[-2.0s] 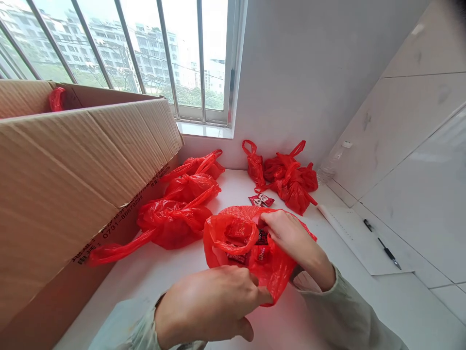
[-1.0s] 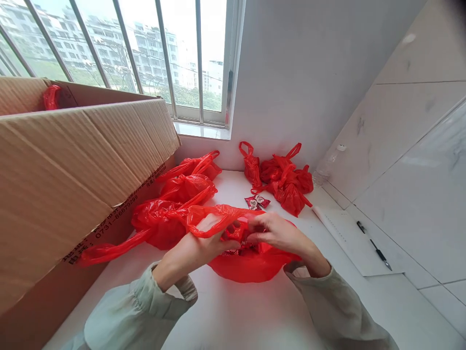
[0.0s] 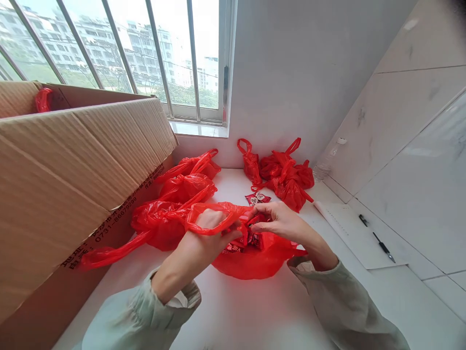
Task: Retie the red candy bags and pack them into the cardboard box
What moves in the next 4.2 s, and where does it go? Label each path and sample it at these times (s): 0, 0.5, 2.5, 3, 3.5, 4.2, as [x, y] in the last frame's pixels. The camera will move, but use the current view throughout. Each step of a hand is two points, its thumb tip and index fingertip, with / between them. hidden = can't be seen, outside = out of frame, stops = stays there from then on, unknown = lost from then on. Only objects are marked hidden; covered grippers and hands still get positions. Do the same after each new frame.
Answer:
red plastic candy bag: [249, 247] [242, 240] [263, 248] [270, 336] [250, 292] [254, 287]
left hand: [245, 231]/[245, 231] [222, 223]/[216, 182] [239, 196]/[226, 207] unknown
right hand: [251, 232]/[247, 229] [263, 235]/[256, 237] [336, 178]/[350, 157] [257, 314]/[234, 308] [275, 228]/[281, 234] [256, 225]/[235, 209]

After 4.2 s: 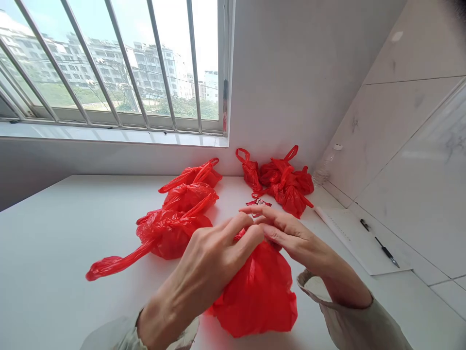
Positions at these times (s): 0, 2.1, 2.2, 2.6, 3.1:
red plastic candy bag: [255, 290] [245, 242] stops
left hand: [247, 237]/[251, 254] [193, 250]/[188, 271] [188, 248]/[185, 268] [191, 250]/[191, 269] [191, 249]/[191, 267]
right hand: [255, 231]/[236, 216] [283, 214]/[279, 218] [282, 215]/[278, 219] [285, 214]/[280, 216] [288, 207]/[284, 211]

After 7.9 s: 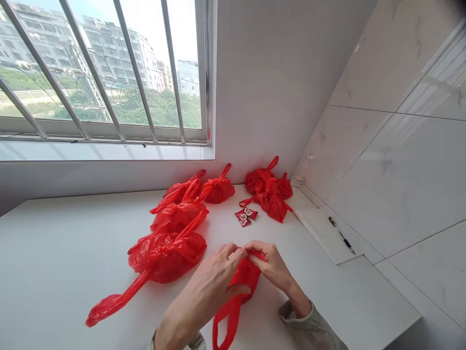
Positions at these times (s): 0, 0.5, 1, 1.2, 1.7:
red plastic candy bag: [242, 280] [234, 270] [227, 284] [225, 284] [223, 276]
left hand: [239, 283]/[244, 265] [198, 261]/[195, 266] [220, 259]/[231, 264] [215, 260]/[222, 273] [173, 290]/[190, 253]
right hand: [249, 255]/[240, 258] [276, 250]/[271, 250] [240, 259]/[231, 255] [241, 270]/[233, 262] [267, 255]/[272, 259]

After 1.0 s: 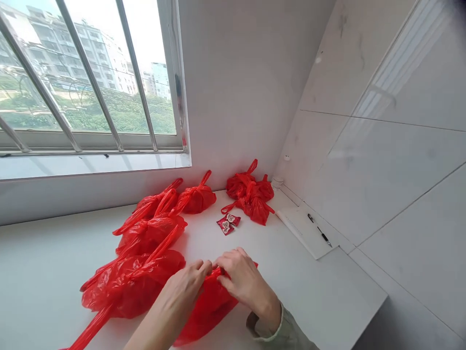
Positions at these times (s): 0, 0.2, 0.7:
red plastic candy bag: [208, 306] [205, 306] [201, 299]
left hand: [198, 279]/[211, 282] [192, 281]/[200, 295] [138, 330]/[160, 280]
right hand: [221, 274]/[212, 271] [223, 286]/[214, 279] [248, 267]/[254, 269]

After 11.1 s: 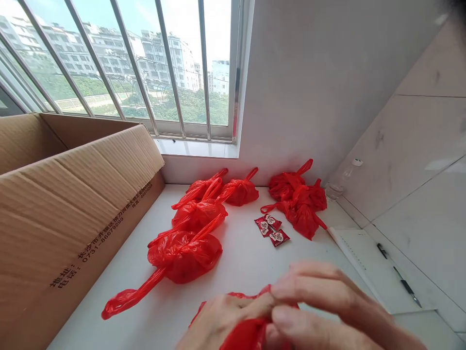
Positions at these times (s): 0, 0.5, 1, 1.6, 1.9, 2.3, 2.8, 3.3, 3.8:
red plastic candy bag: hidden hidden [265, 313] [253, 301] [256, 287] [254, 275] [256, 290] [274, 266] [282, 273]
cardboard box: [69, 214] [69, 214] [69, 214] [69, 214] [69, 214] [69, 214] [69, 214] [69, 214] outside

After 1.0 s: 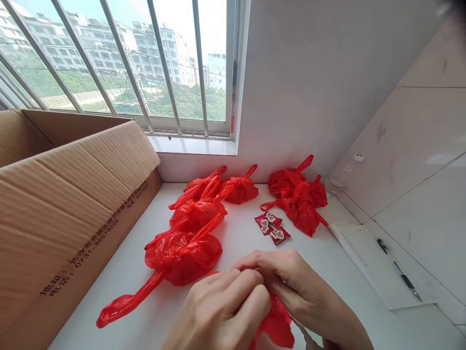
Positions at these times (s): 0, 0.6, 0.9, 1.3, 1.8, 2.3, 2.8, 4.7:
red plastic candy bag: [271, 323] [257, 310] [260, 294] [256, 276] [258, 292] [276, 266] [285, 274] hidden
cardboard box: [66, 214] [66, 214] [66, 214] [66, 214] [66, 214] [66, 214] outside outside
left hand: [265, 306]/[255, 336] [236, 274]/[238, 302] [246, 278]/[239, 300] [191, 321]/[212, 321] outside unknown
right hand: [256, 282]/[225, 289] [263, 270]/[254, 273] [274, 252]/[263, 263] [292, 220]/[291, 224] [282, 262]/[261, 243] [277, 241]/[271, 246] [237, 297]/[219, 298] unknown

